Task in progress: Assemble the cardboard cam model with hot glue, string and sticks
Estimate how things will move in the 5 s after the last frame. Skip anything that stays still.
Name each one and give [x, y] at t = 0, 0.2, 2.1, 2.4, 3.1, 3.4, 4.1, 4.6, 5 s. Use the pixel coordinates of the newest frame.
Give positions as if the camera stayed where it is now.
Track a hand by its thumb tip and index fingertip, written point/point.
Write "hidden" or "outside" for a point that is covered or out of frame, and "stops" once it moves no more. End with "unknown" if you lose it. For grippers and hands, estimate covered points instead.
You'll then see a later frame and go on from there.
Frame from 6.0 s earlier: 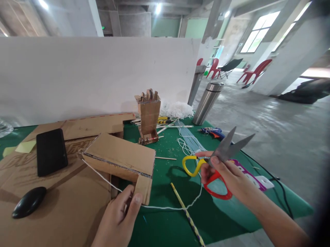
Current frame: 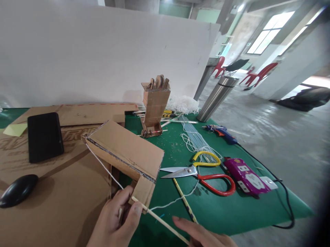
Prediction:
yellow patterned pencil: [187, 204] [187, 204] hidden hidden hidden [204, 171] [183, 163] stops
long wooden stick: [161, 221] [162, 222] [146, 208] [146, 209] [157, 219] [160, 221] [161, 221] stops
left hand: [141, 196]/[139, 213] [142, 197]/[138, 212] [141, 198]/[140, 208] [124, 192]/[132, 193] [138, 190]/[137, 218] [139, 191]/[135, 220] [138, 190]/[145, 213] [137, 192]/[146, 209] [137, 192]/[147, 208]

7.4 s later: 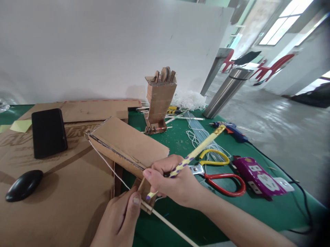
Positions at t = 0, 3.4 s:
yellow patterned pencil: [187, 161] [205, 203]
right hand: [143, 172]/[162, 194] [211, 200]/[204, 199]

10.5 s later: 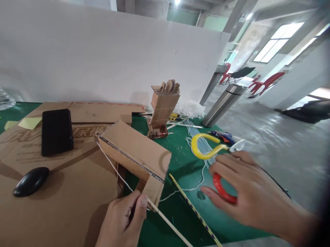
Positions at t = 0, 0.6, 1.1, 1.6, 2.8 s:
red and yellow scissors: [223, 158] [189, 161] [192, 163] [192, 163] [187, 161]
long wooden stick: [170, 223] [170, 223] [169, 222] [230, 166] [188, 138]
right hand: [199, 182]/[210, 182] [171, 175]/[177, 172] [175, 246]/[187, 242] [217, 161]/[208, 168] [190, 165]/[186, 169]

